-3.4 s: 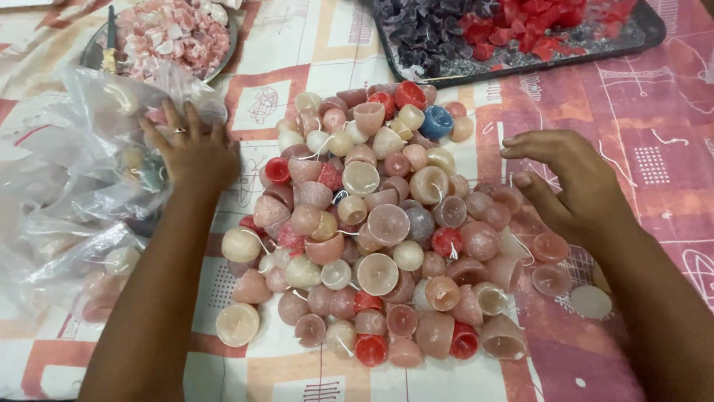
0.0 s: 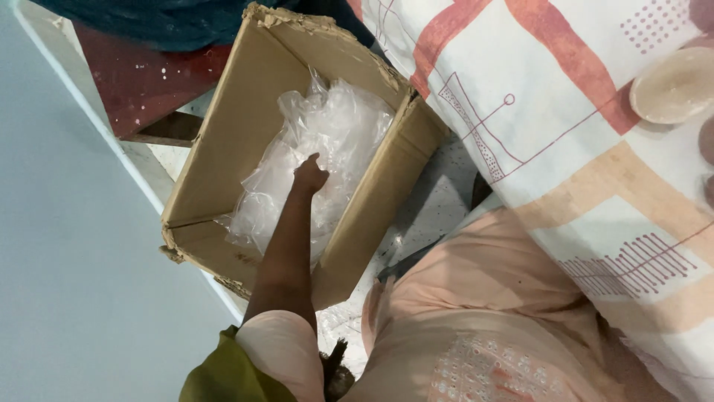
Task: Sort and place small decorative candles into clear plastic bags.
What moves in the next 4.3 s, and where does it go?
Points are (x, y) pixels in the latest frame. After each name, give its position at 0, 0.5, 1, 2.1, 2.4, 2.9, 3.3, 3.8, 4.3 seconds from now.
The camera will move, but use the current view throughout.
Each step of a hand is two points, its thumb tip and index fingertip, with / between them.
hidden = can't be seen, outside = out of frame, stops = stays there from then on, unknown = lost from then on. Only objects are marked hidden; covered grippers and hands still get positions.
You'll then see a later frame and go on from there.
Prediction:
clear zip plastic bag: (316, 173) (271, 190) hidden outside outside outside outside outside outside
left hand: (326, 170)/(316, 151) (244, 173)/(243, 173) unknown

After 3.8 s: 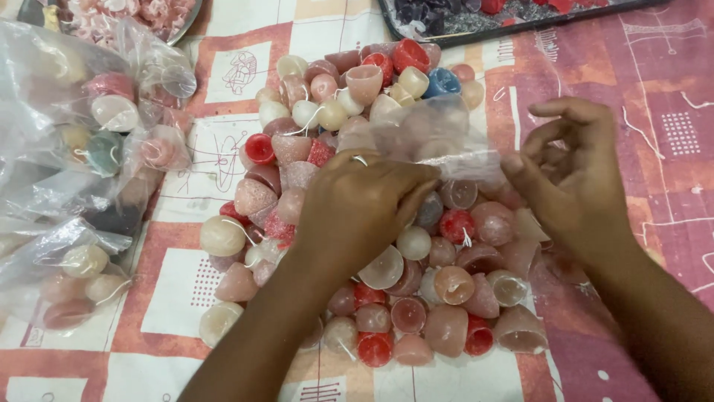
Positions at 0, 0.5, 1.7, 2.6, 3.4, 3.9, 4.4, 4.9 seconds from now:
clear zip plastic bag: (435, 140) (444, 159) (459, 149) (475, 157) (458, 151) (456, 143) (445, 141) (434, 142)
left hand: (434, 188)/(432, 181) (435, 178)/(428, 172) (454, 221)/(481, 166) (508, 270)/(547, 241) (476, 241)/(509, 199) (483, 250)/(520, 215) (474, 228)/(506, 191) (459, 225)/(487, 179)
right hand: (500, 167)/(522, 128) (476, 199)/(491, 196) (458, 233)/(458, 187) (466, 240)/(459, 171) (458, 240)/(448, 206) (455, 226)/(445, 180) (457, 228)/(453, 196) (459, 229)/(464, 195)

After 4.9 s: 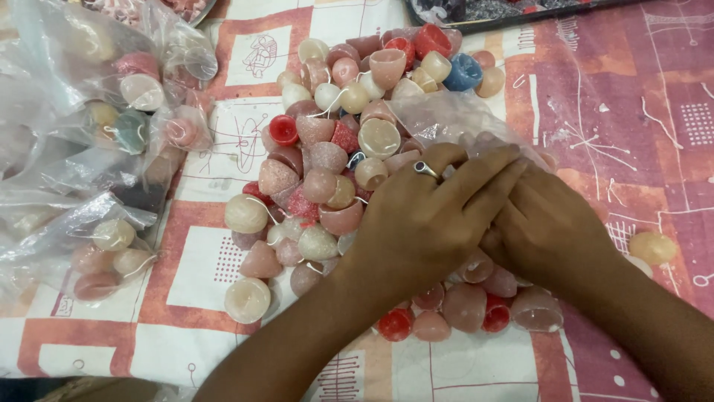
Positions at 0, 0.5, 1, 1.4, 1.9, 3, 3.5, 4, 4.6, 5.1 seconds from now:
clear zip plastic bag: (457, 125) (460, 124) (486, 128) (507, 127) (509, 139) (522, 144) (518, 133) stops
salmon pink cup candle: hidden (589, 211) (589, 211) (576, 213) (586, 183) hidden hidden hidden hidden hidden
white cup candle: (639, 267) (639, 267) (639, 267) (639, 267) (639, 267) (639, 267) (639, 267) (624, 272) (527, 205) (481, 200)
pale yellow cup candle: (654, 247) (654, 247) (654, 247) (654, 247) (654, 247) (654, 247) (654, 247) (647, 253) (540, 182) (493, 180)
left hand: (481, 208)/(513, 161) (444, 166)/(479, 125) (442, 157)/(483, 116) (448, 136)/(491, 103) (446, 157)/(486, 115) (482, 179)/(508, 124) (443, 163)/(484, 127) (429, 168)/(472, 119) (442, 166)/(476, 124) (432, 178)/(481, 116)
right hand: (477, 215)/(484, 181) (632, 110)/(634, 95) (601, 203)/(585, 173) (577, 222)/(561, 192) (603, 195)/(570, 164) (515, 166)/(529, 132) (630, 139)/(631, 116) (630, 295)/(618, 237) (536, 237)/(521, 185) (570, 248)/(564, 223)

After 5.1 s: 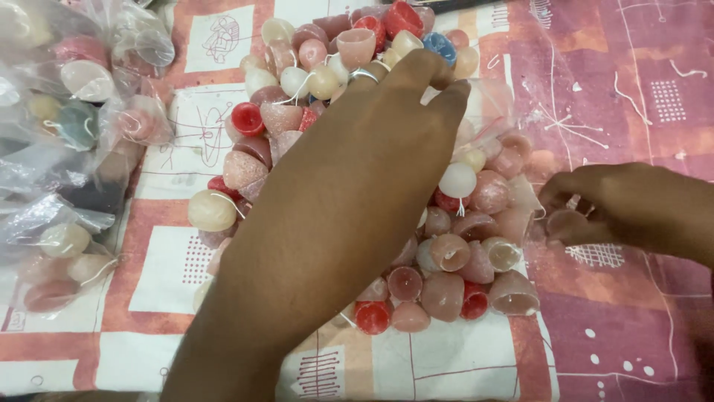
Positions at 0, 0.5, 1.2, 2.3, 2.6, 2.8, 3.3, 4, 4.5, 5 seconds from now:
clear zip plastic bag: (482, 114) (483, 112) (486, 147) (440, 103) (451, 97) (438, 102) (449, 117) (454, 114) (462, 126) (450, 121)
dusty pink cup candle: (561, 223) (574, 156) hidden hidden hidden hidden hidden hidden hidden hidden
mauve cup candle: (514, 146) (514, 146) (514, 146) (514, 146) (514, 146) (514, 146) (510, 143) (491, 113) hidden hidden
left hand: (398, 163)/(447, 93) (410, 157)/(449, 84) (438, 168)/(443, 122) (368, 137)/(376, 107) (372, 135)/(381, 109) (362, 140)/(377, 110) (371, 157)/(396, 105) (387, 163)/(417, 87) (406, 160)/(427, 104) (393, 159)/(428, 94)
right hand: (547, 228)/(541, 204) (563, 177)/(541, 144) (462, 169)/(471, 120) unknown

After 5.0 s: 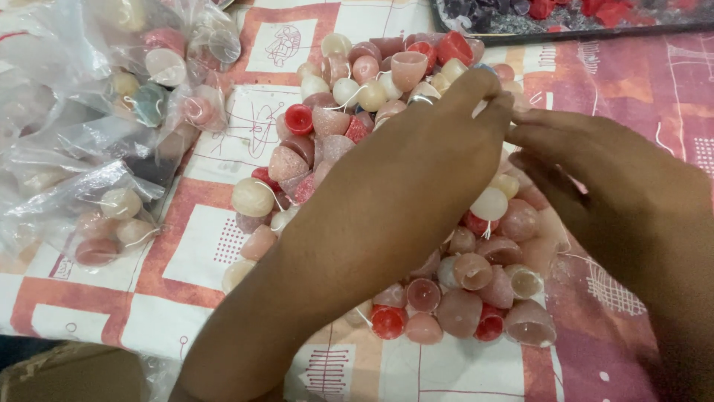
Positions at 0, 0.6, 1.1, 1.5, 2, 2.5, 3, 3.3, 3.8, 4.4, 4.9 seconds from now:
clear zip plastic bag: (508, 140) (496, 117) (495, 123) (462, 131) (484, 105) (484, 126) (482, 86) (490, 89) (495, 103) (473, 114) (480, 120)
white cup candle: (489, 203) (487, 196) (558, 143) (431, 152) (460, 148) (426, 162) hidden hidden hidden hidden hidden
left hand: (446, 168)/(491, 112) (424, 146)/(464, 82) (427, 154)/(467, 91) (404, 130)/(451, 81) (431, 112)/(405, 78) (414, 118)/(406, 97) (458, 65)/(451, 22) (463, 78)/(457, 47) (459, 91)/(471, 48) (457, 118)/(463, 90) (452, 113)/(452, 105)
right hand: (528, 159)/(525, 126) (488, 222)/(479, 183) (556, 183)/(562, 123) (493, 142)/(507, 98) (556, 98)/(578, 60) (561, 120)/(575, 86) (548, 72)/(568, 52) (548, 88)/(574, 56) (539, 95)/(554, 69) (510, 147)/(513, 110) (518, 115)/(521, 92)

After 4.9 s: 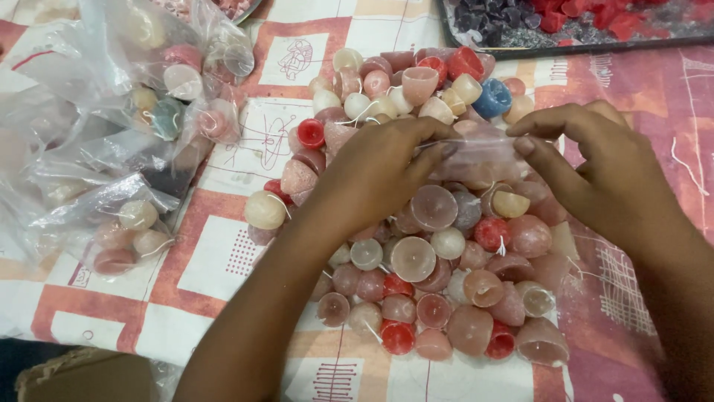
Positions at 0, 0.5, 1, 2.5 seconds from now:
clear zip plastic bag: (480, 156) (463, 157) (475, 154) (233, 62)
left hand: (451, 151)/(451, 142) (462, 169)/(459, 133) (449, 156)/(468, 130) (266, 94)/(260, 66)
right hand: (518, 151)/(521, 129) (495, 184)/(495, 146) (501, 174)/(500, 155) (532, 222)/(526, 190)

